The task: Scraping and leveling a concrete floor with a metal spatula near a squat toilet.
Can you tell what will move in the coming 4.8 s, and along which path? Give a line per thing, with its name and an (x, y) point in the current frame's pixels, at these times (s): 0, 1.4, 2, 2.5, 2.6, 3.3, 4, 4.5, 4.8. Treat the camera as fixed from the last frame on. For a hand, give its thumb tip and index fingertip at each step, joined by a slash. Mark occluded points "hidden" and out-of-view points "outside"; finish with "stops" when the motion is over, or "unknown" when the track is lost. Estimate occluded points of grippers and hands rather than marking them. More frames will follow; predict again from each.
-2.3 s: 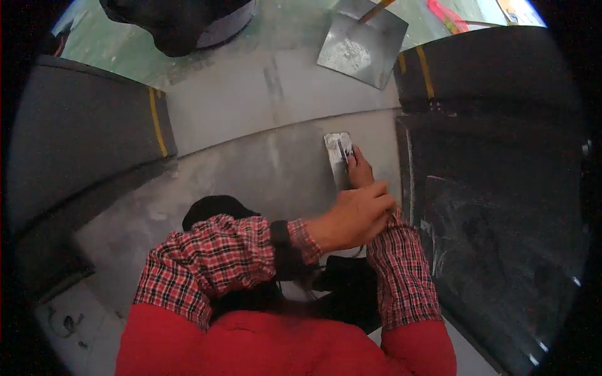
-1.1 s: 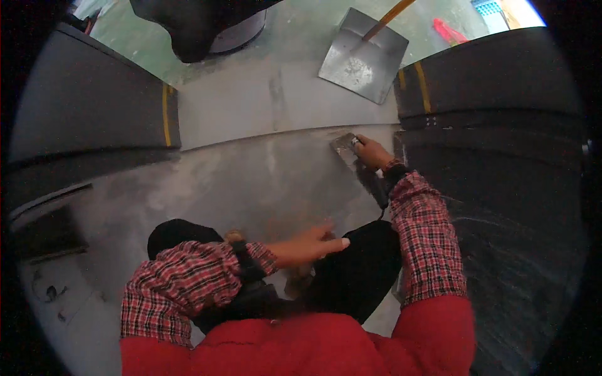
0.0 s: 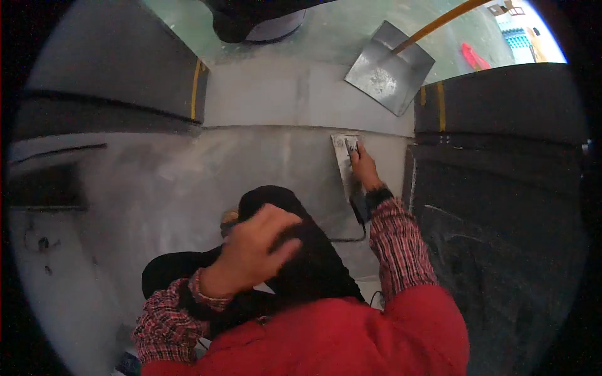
metal trowel with black handle: (347, 160) (262, 148) (227, 153) (199, 155) (197, 156) (217, 163) (228, 137) stops
left hand: (294, 244)/(299, 222) (151, 309)/(132, 270) (167, 321)/(144, 284) (169, 319)/(146, 281) (167, 314)/(145, 275) (184, 319)/(166, 282) (187, 332)/(171, 298) (199, 308)/(190, 271) (204, 306)/(194, 268)
right hand: (355, 158)/(359, 150) (260, 146)/(255, 137) (220, 141)/(219, 140) (197, 131)/(194, 134) (194, 136)/(192, 140) (212, 158)/(208, 146) (233, 154)/(214, 141) (227, 152)/(214, 137) (233, 155)/(222, 141)

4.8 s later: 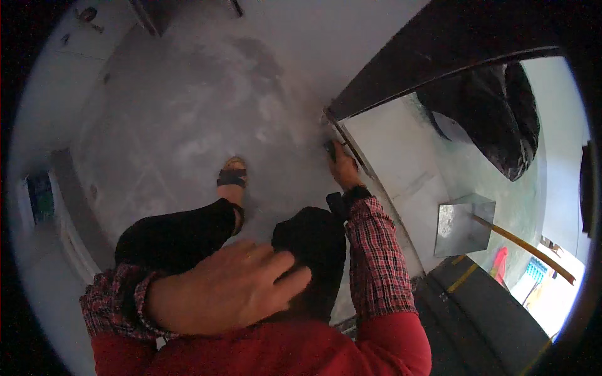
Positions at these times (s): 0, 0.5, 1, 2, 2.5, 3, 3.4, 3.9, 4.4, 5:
metal trowel with black handle: (344, 146) (353, 153) (354, 176) (343, 180) (332, 161) (332, 166) (331, 156) (343, 183) (315, 150) (308, 148)
left hand: (281, 315)/(309, 280) (261, 302)/(284, 264) (238, 317)/(263, 284) (229, 321)/(252, 288) (216, 327)/(236, 293) (213, 319)/(232, 283) (212, 324)/(231, 287) (212, 318)/(230, 282) (207, 322)/(225, 288) (191, 313)/(204, 280)
right hand: (332, 161)/(337, 142) (343, 170)/(346, 150) (342, 196)/(349, 175) (344, 176)/(350, 167) (332, 158)/(339, 154) (332, 165)/(339, 160) (331, 156)/(340, 151) (341, 184)/(350, 179) (315, 157)/(324, 153) (312, 142)/(309, 134)

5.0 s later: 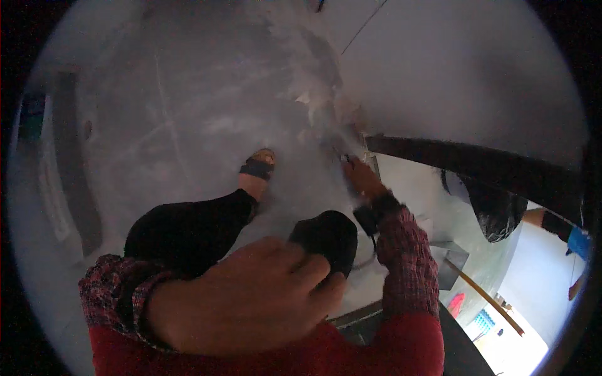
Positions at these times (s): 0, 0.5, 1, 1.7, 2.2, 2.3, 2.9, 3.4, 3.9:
metal trowel with black handle: (345, 164) (345, 162) (342, 167) (287, 141) (344, 105) (341, 134) (344, 111) (362, 149) (357, 171)
left hand: (308, 318)/(343, 288) (311, 315)/(346, 287) (305, 313)/(325, 294) (336, 298)/(347, 281) (353, 249)/(383, 230) (339, 224)/(370, 208) (343, 198)/(362, 185) (345, 225)/(373, 217) (317, 249)/(335, 240)
right hand: (352, 162)/(350, 153) (349, 172)/(350, 161) (342, 176)/(338, 168) (290, 157)/(295, 153) (346, 125)/(348, 119) (341, 145)/(342, 138) (351, 128)/(353, 118) (366, 155)/(371, 142) (358, 171)/(363, 163)

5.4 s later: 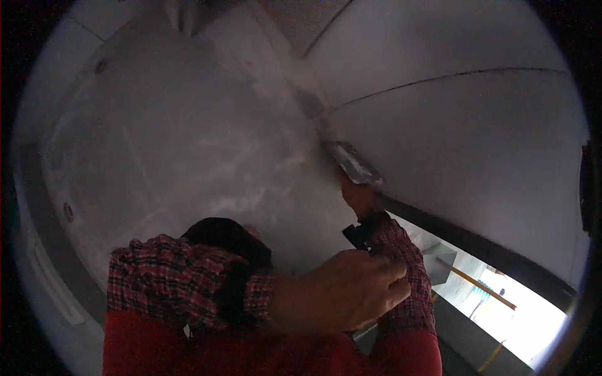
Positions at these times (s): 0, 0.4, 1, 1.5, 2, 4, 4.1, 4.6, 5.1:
metal trowel with black handle: (354, 164) (345, 171) (365, 206) (345, 201) (343, 199) (345, 179) (346, 177) (338, 210) (307, 181)
left hand: (384, 311)/(401, 288) (381, 319)/(398, 302) (367, 321)/(379, 311) (370, 340)/(382, 328) (363, 342)/(381, 328) (372, 326)/(389, 313) (373, 325)/(390, 312) (379, 327)/(394, 314) (377, 321)/(393, 307)
right hand: (343, 172)/(346, 153) (356, 191)/(348, 178) (347, 220)/(346, 202) (346, 211)/(350, 198) (345, 197)/(348, 189) (342, 202)/(339, 181) (341, 199)/(339, 179) (344, 221)/(347, 205) (315, 184)/(314, 180)

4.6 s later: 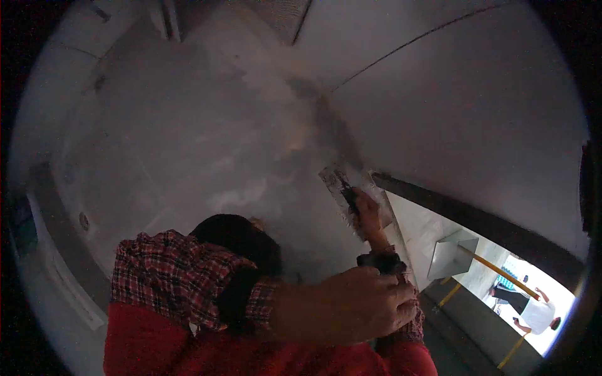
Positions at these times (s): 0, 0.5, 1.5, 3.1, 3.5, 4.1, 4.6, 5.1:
metal trowel with black handle: (345, 193) (310, 163) (302, 106) (292, 98) (301, 103) (289, 120) (260, 96) (275, 99)
left hand: (390, 326)/(411, 308) (389, 317)/(410, 299) (349, 315)/(360, 291) (350, 309)/(350, 291) (356, 291)/(358, 273) (369, 281)/(385, 252) (339, 228)/(341, 197) (406, 266)/(417, 244)
right hand: (352, 204)/(355, 187) (318, 165)/(317, 162) (314, 102)/(316, 91) (306, 88)/(310, 82) (312, 95)/(312, 86) (295, 113)/(296, 100) (270, 94)/(270, 81) (286, 104)/(287, 90)

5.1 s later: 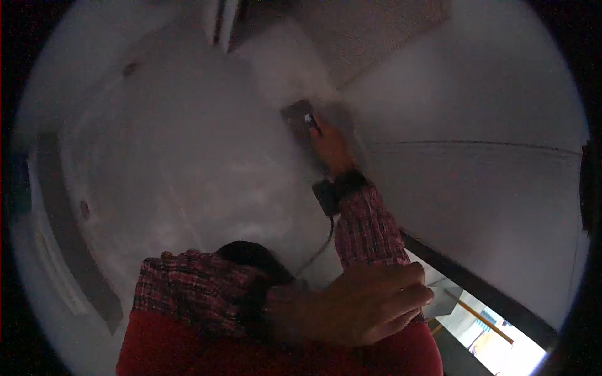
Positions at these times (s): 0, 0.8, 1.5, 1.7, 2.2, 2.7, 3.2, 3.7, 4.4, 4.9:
metal trowel with black handle: (306, 128) (339, 171) (348, 144) (344, 150) (351, 225) (379, 267) (394, 260) (397, 239) (415, 259) (419, 251)
left hand: (414, 313)/(426, 298) (419, 313)/(432, 299) (404, 319)/(426, 301) (401, 315)/(413, 302) (362, 302)/(376, 295) (370, 289)/(381, 284) (381, 310)/(405, 294) (395, 295)/(428, 268) (481, 256)/(517, 245) (479, 256)/(513, 239)
right hand: (316, 136)/(318, 121) (350, 176)/(351, 164) (356, 145)/(360, 134) (351, 149)/(356, 138) (355, 218)/(359, 205) (383, 275)/(384, 264) (400, 264)/(403, 254) (402, 245)/(404, 235) (421, 263)/(423, 255) (426, 254)/(428, 247)

